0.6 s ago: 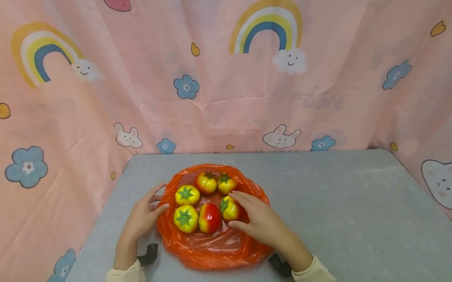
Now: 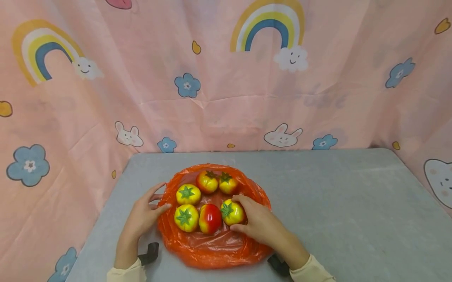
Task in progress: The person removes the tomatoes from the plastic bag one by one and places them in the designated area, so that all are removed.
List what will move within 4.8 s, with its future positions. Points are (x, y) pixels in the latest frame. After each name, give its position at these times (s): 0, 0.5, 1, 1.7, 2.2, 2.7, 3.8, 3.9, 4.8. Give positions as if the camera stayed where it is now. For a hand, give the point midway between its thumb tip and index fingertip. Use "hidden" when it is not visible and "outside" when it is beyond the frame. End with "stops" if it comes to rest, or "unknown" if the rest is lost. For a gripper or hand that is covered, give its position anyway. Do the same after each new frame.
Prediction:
yellow-red tomato: (232, 211) (234, 211) (234, 206) (237, 203) (239, 200) (245, 209) (279, 185) (282, 185) (289, 185)
right hand: (237, 211) (237, 211) (238, 207) (241, 203) (243, 202) (247, 209) (284, 186) (288, 184) (296, 185)

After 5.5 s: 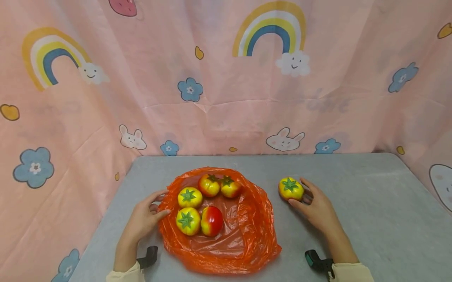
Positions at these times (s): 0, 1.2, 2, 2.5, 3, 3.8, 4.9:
yellow-red tomato: (212, 221) (212, 221) (212, 221) (212, 221) (217, 222) (221, 222) (226, 223)
right hand: (300, 188) (274, 191) (224, 201) (212, 215) (221, 216) (225, 219) (230, 223)

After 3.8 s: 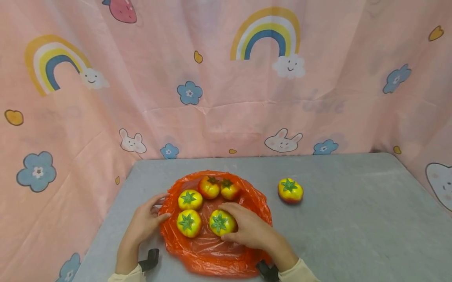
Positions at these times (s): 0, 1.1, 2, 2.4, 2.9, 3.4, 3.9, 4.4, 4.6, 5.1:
yellow-red tomato: (222, 223) (227, 225) (245, 231) (247, 226) (264, 212) (287, 196) (303, 191) (315, 185) (320, 186) (318, 190)
right hand: (226, 221) (230, 224) (248, 230) (251, 225) (268, 211) (290, 196) (305, 189) (319, 182) (323, 183) (323, 187)

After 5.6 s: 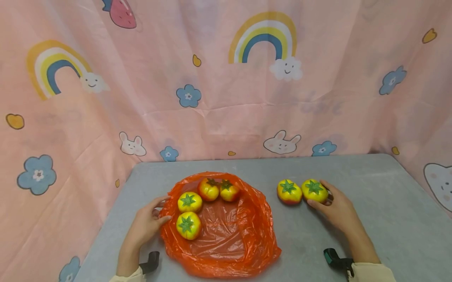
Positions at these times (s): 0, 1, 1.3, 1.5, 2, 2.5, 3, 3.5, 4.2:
right hand: (319, 189) (321, 189) (321, 188) (320, 188) (320, 188) (300, 176) (227, 191) (232, 185) (230, 193)

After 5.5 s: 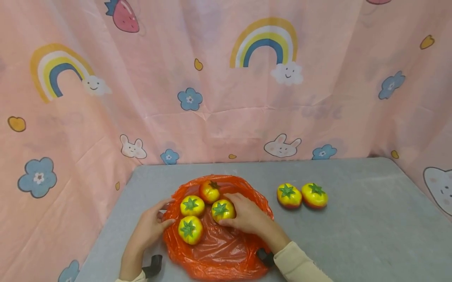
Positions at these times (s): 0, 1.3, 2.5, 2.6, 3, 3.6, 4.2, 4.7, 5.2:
yellow-red tomato: (223, 211) (224, 212) (258, 226) (259, 226) (265, 220) (282, 207) (312, 193) (332, 189) (342, 191)
right hand: (228, 207) (229, 209) (262, 224) (264, 224) (269, 217) (285, 204) (316, 190) (339, 184) (351, 186)

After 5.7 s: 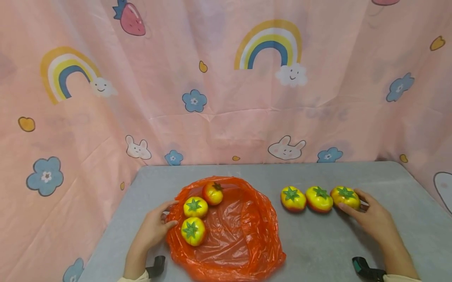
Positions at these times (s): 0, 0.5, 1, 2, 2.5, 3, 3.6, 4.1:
right hand: (354, 193) (356, 192) (357, 192) (294, 180) (234, 195) (208, 219) (202, 230) (201, 235)

